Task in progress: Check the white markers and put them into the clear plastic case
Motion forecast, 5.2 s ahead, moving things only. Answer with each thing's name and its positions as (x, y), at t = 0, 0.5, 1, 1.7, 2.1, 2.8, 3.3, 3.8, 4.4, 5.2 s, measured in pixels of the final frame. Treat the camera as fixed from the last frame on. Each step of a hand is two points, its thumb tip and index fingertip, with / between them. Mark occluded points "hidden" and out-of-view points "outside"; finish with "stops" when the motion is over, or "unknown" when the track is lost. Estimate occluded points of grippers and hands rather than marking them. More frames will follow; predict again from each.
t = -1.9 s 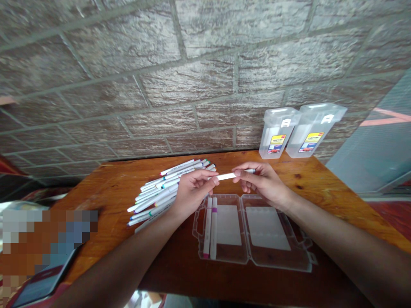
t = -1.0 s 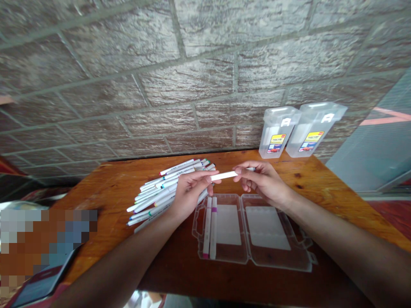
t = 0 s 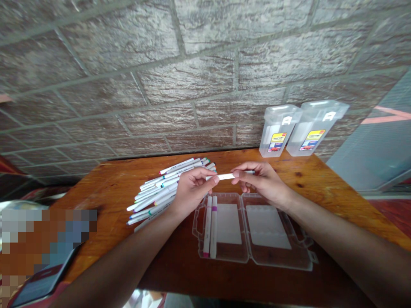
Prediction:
white marker: (230, 175) (230, 180) (229, 183) (227, 177) (225, 173) (220, 171) (220, 170) (221, 169) (223, 166) (223, 171)
left hand: (222, 179)/(218, 177) (226, 182)/(221, 182) (228, 185)/(224, 183) (212, 173)/(215, 174) (208, 169)/(209, 170) (204, 166)/(205, 168) (203, 166)/(204, 167) (202, 165)/(206, 164) (206, 169)/(213, 161) (207, 169)/(211, 168)
right hand: (233, 174)/(232, 174) (227, 184)/(230, 183) (226, 186)/(229, 188) (229, 179)/(228, 178) (233, 174)/(232, 174) (238, 173)/(231, 168) (239, 174)/(230, 168) (239, 170)/(233, 166) (240, 166)/(239, 164) (240, 168)/(238, 165)

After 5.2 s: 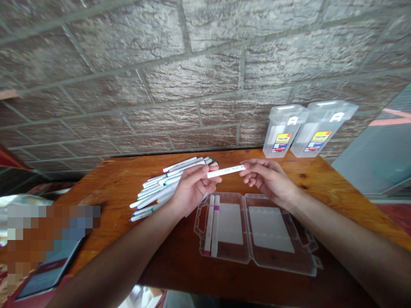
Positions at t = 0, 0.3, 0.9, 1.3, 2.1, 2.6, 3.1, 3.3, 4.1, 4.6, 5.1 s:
left hand: (211, 168)/(215, 167) (210, 166)/(217, 165) (211, 166)/(217, 164) (212, 168)/(217, 166) (215, 171)/(218, 166) (215, 171)/(217, 171) (220, 175)/(221, 169) (218, 175)/(221, 166) (222, 177)/(219, 171) (213, 172)/(218, 169) (218, 173)/(219, 170)

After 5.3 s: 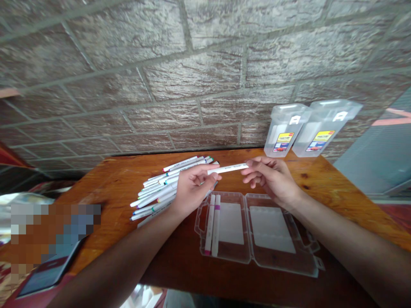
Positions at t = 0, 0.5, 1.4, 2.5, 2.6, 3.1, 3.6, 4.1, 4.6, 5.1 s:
white marker: (229, 169) (232, 175) (230, 185) (230, 180) (230, 179) (229, 177) (226, 174) (224, 175) (225, 175) (227, 169)
left hand: (220, 175)/(221, 167) (223, 178)/(224, 172) (224, 185)/(236, 183) (224, 176)/(224, 178) (223, 174)/(223, 177) (223, 173)/(222, 175) (212, 166)/(215, 169) (209, 163)/(211, 167) (208, 163)/(211, 166) (210, 162)/(216, 164)
right hand: (246, 164)/(246, 165) (235, 177)/(238, 177) (227, 188)/(254, 197) (231, 182)/(232, 184) (232, 181)/(231, 182) (233, 180)/(233, 179) (237, 175)/(230, 171) (239, 182)/(228, 173) (244, 187)/(230, 172) (241, 170)/(237, 166)

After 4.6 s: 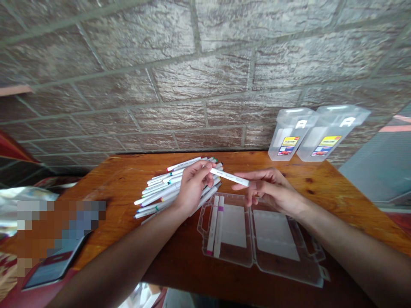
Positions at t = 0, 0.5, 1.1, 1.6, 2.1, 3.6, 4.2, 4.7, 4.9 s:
white marker: (230, 177) (233, 171) (235, 168) (236, 169) (236, 171) (236, 182) (234, 176) (234, 172) (234, 170)
left hand: (213, 164)/(216, 167) (216, 164)/(221, 165) (218, 170)/(227, 163) (220, 169)/(228, 163) (221, 169)/(225, 166) (233, 183)/(232, 180) (225, 171)/(227, 173) (220, 168)/(223, 169) (218, 166)/(221, 168)
right hand: (249, 189)/(235, 174) (247, 172)/(242, 168) (252, 164)/(251, 166) (253, 164)/(251, 168) (251, 168)/(250, 170) (235, 184)/(239, 188) (242, 177)/(238, 175) (246, 173)/(241, 169) (247, 171)/(244, 168)

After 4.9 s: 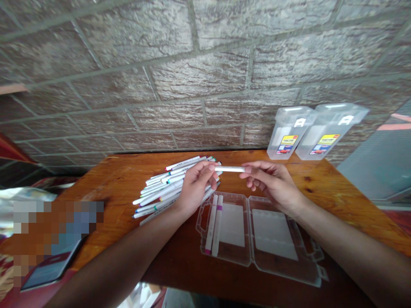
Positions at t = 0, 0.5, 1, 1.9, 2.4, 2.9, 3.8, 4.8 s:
left hand: (216, 165)/(220, 167) (215, 164)/(218, 166) (215, 164)/(218, 166) (215, 164)/(218, 167) (217, 165)/(221, 166) (216, 169)/(224, 164) (225, 178)/(230, 167) (229, 179)/(230, 169)
right hand: (246, 170)/(242, 167) (250, 172)/(242, 167) (249, 171)/(242, 167) (252, 169)/(243, 166) (248, 165)/(244, 167) (252, 162)/(248, 163) (250, 162)/(250, 167) (253, 160)/(253, 166)

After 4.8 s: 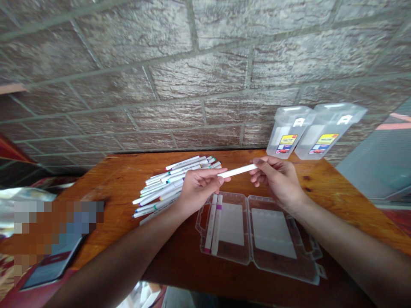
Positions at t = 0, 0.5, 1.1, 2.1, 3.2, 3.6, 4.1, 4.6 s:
white marker: (236, 171) (237, 170) (237, 173) (235, 172) (236, 177) (235, 185) (235, 185) (234, 181)
left hand: (228, 178)/(229, 169) (222, 171)/(227, 170) (226, 176)/(226, 175) (226, 177)/(223, 174) (229, 178)/(226, 176) (232, 185)/(236, 184) (232, 184)/(233, 183) (228, 178)/(229, 179)
right hand: (252, 160)/(253, 166) (254, 160)/(253, 166) (252, 161)/(250, 167) (250, 162)/(250, 171) (238, 177)/(241, 178) (231, 190)/(240, 192) (231, 190)/(234, 191) (235, 181)/(234, 187)

